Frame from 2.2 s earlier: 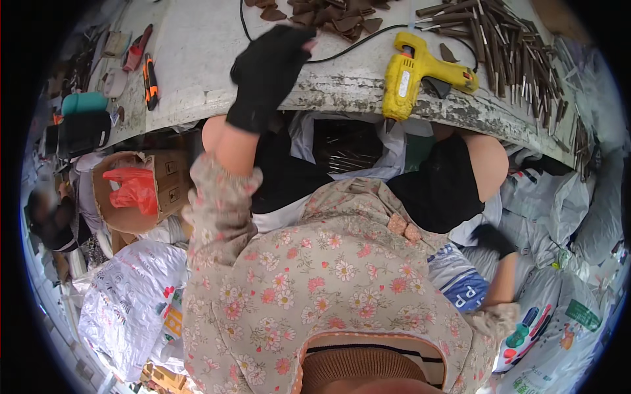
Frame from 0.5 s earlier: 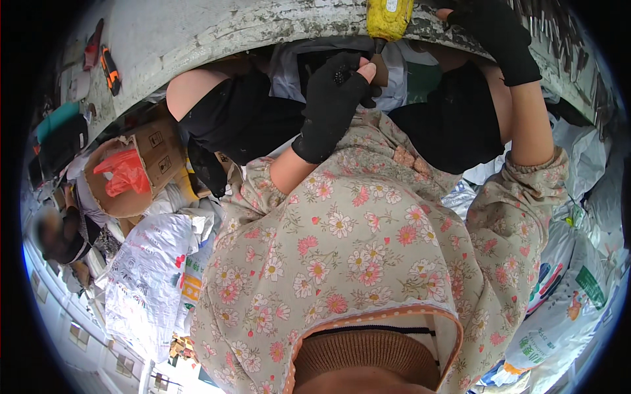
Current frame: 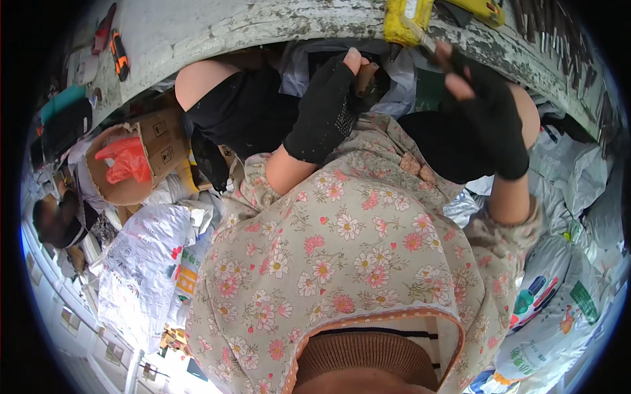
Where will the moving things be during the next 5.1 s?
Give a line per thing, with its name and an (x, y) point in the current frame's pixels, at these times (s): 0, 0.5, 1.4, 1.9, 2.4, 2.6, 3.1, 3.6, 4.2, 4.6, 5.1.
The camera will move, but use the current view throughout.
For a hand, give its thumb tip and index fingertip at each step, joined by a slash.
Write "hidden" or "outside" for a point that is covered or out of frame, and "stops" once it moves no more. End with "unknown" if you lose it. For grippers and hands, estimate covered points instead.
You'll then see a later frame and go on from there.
brown cone-shaped tip: (366, 77) (360, 88) hidden hidden hidden hidden hidden hidden hidden hidden hidden
brown handle with metal shaft: (442, 57) (414, 115) (363, 96) hidden hidden hidden hidden hidden hidden hidden hidden
brown cone-shaped tip: hidden hidden hidden hidden hidden outside outside outside (385, 77) (391, 74) (364, 77)
brown handle with metal shaft: hidden hidden hidden hidden hidden hidden (537, 30) (526, 17) (451, 10) (465, 9) (438, 60)
left hand: (372, 68)/(370, 65) (349, 51)/(361, 72) (334, 99)/(339, 86) outside outside outside outside (327, 4)/outside (379, 80)/(382, 70) (386, 75)/(385, 66) (353, 47)/(370, 63)
right hand: (450, 81)/(442, 49) (434, 138)/(419, 106) (366, 103)/(359, 86) (351, 103)/(346, 89) (511, 6)/(518, 1) (507, 9)/outside (518, 27)/(528, 22) (512, 23)/(512, 9) (466, 10)/outside (467, 25)/outside (447, 85)/(442, 48)

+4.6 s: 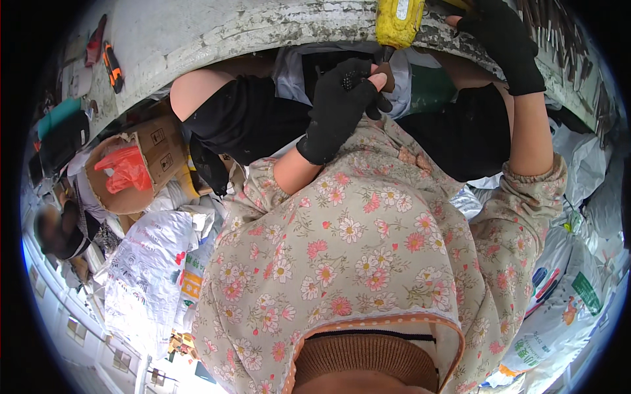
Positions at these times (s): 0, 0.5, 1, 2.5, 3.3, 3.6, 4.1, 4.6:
yellow hot glue gun: (400, 18) (408, 10) (408, 10) (408, 10) (401, 13) (400, 15) outside outside
brown cone-shaped tip: (385, 76) (358, 81) (361, 97) hidden hidden hidden hidden hidden
brown handle with metal shaft: (457, 5) (432, 62) (416, 125) hidden hidden hidden hidden hidden
brown cone-shaped tip: hidden hidden hidden outside (382, 80) (386, 74) (355, 82) (355, 96)
brown handle with metal shaft: hidden hidden hidden hidden (456, 9) (465, 6) (438, 52) (410, 124)
left hand: (381, 77)/(379, 67) (346, 51)/(364, 66) (355, 64)/(364, 89) outside (379, 85)/(377, 74) (383, 78)/(381, 70) (345, 56)/(361, 70) (346, 60)/(352, 87)
right hand: (460, 21)/outside (442, 86)/(436, 49) (439, 146)/(422, 121) (470, 16)/outside outside (466, 17)/outside (445, 73)/(446, 40) (434, 143)/(419, 115)

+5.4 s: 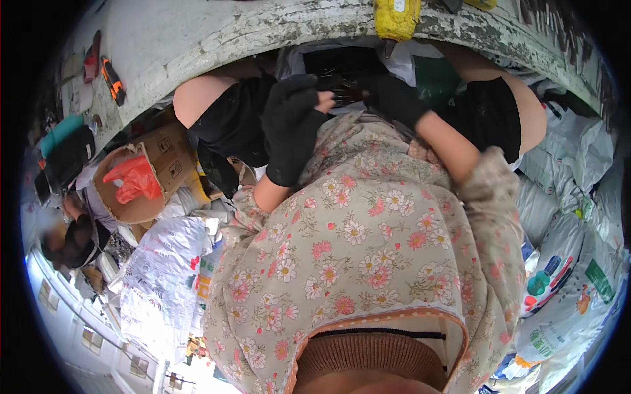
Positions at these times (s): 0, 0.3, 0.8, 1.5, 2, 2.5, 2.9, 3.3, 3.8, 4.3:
yellow hot glue gun: (397, 18) (397, 18) (397, 18) (397, 18) (397, 18) (397, 18) (397, 18) (397, 18) outside outside
brown cone-shaped tip: hidden hidden hidden hidden hidden (320, 36) (378, 87) (386, 78) (387, 75) (359, 84)
brown handle with metal shaft: hidden hidden hidden hidden hidden hidden outside outside outside (435, 75)
left hand: (332, 104)/(330, 96) (289, 99)/(286, 89) (301, 79)/(295, 91) (310, 80)/(306, 75) outside (314, 49)/(301, 31) (373, 91)/(371, 79) (380, 84)/(379, 74) (382, 78)/(383, 71) (341, 55)/(360, 72)
right hand: (363, 99)/(356, 84) (384, 131)/(369, 106) unknown

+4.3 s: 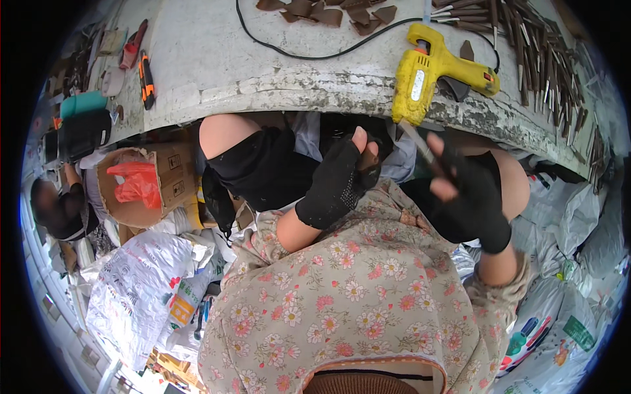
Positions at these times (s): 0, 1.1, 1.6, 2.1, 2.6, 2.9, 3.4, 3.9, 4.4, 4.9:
brown cone-shaped tip: (367, 158) (357, 182) hidden hidden hidden hidden hidden hidden hidden hidden
brown handle with metal shaft: (432, 160) (388, 190) hidden hidden hidden hidden hidden hidden hidden hidden
brown cone-shaped tip: hidden hidden (333, 19) (354, 123) (385, 157) (390, 157) (392, 152) (362, 153) (360, 166) (358, 170)
brown handle with metal shaft: hidden hidden hidden hidden (524, 101) (473, 77) (471, 78) (412, 192) (408, 193) (395, 184)
left hand: (357, 130)/(369, 147) (366, 181)/(363, 173) (324, 39)/(331, 12) (336, 130)/(347, 107) (380, 163)/(380, 147) (383, 159)/(381, 150) (386, 154)/(386, 145) (353, 124)/(361, 143) (351, 130)/(360, 150) (353, 139)/(357, 156)
right hand: (439, 181)/(446, 137) (386, 203)/(385, 183) (361, 158)/(350, 139) (492, 25)/(503, 8) (526, 81)/(521, 58) (458, 94)/(477, 53) (459, 95)/(468, 57) (419, 214)/(411, 182) (424, 207)/(411, 181) (416, 204)/(397, 181)

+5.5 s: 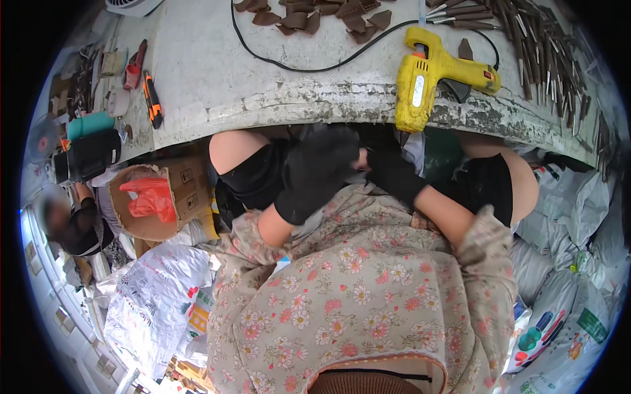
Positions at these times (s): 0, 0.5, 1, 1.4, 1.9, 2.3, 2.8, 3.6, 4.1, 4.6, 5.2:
brown cone-shaped tip: hidden hidden (349, 36) (364, 44) (375, 151) (393, 158) (396, 157) (375, 169) (367, 180) (365, 174) (297, 110)
brown handle with metal shaft: hidden hidden hidden (511, 53) (481, 69) (466, 73) (465, 74) (418, 198) (400, 196) (401, 185) (372, 153)
left hand: (355, 162)/(357, 152) (348, 38)/(361, 18) (349, 52)/(357, 28) (364, 53)/(366, 37) (368, 163)/(364, 146) (386, 162)/(385, 156) (387, 158)/(389, 154) (368, 137)/(373, 158) (361, 147)/(368, 166) (366, 181)/(366, 167) (300, 110)/(289, 84)
right hand: (362, 170)/(350, 153) (408, 178)/(400, 166) (472, 22)/(477, 19) (504, 48)/(498, 40) (468, 90)/(479, 68) (454, 97)/(469, 55) (460, 94)/(465, 55) (439, 220)/(425, 195) (421, 219)/(402, 193) (416, 195)/(411, 171) (411, 192)/(410, 169)

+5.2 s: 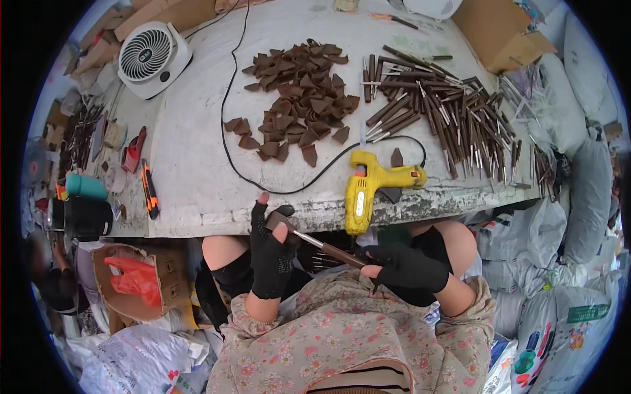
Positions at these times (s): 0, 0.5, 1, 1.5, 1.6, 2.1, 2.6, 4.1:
brown cone-shaped tip: (278, 223) (279, 121) hidden hidden hidden hidden hidden hidden
brown handle with metal shaft: (333, 251) (354, 116) outside hidden hidden hidden hidden hidden
left hand: (281, 223)/(271, 201) (296, 206)/(302, 189) (237, 212)/(244, 210) (256, 249)/(264, 247) (252, 272)/(257, 267) (256, 200)/(255, 195) (313, 162)/(317, 145) (349, 254)/(348, 248)
right hand: (365, 275)/(364, 259) (396, 122)/(392, 114) outside outside outside (384, 53)/(378, 46) (431, 146)/(434, 138) (392, 190)/(395, 159)

